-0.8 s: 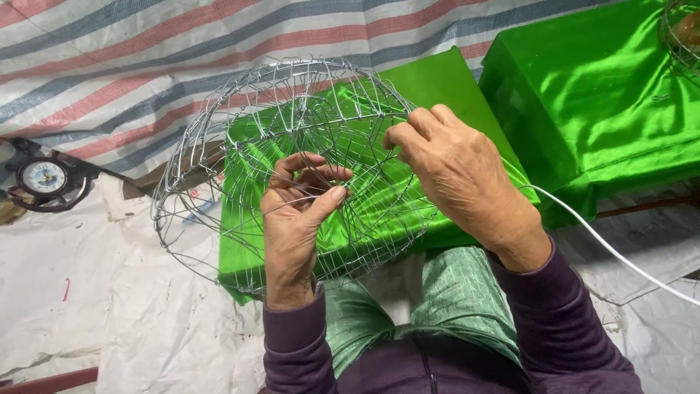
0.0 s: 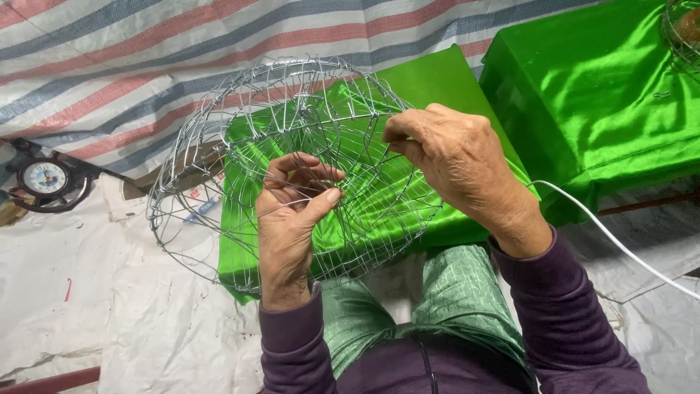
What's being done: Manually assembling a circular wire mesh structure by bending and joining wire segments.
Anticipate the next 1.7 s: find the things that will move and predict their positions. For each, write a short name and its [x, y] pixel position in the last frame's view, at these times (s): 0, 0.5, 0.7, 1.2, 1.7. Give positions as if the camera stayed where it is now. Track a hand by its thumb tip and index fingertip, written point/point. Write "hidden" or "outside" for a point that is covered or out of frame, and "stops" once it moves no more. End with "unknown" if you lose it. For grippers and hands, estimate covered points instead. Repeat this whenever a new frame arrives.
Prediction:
thin metal wire segment: [326, 194] [343, 172] [343, 171] [340, 164] [334, 162]
left hand: [339, 190]/[313, 162] [329, 175]/[308, 160] [332, 176]/[305, 159] [332, 170]/[306, 158] [324, 166]/[313, 161]
right hand: [387, 142]/[390, 141] [390, 139]/[389, 122] [373, 137]/[370, 123] [375, 131]/[373, 130] [350, 157]/[366, 134]

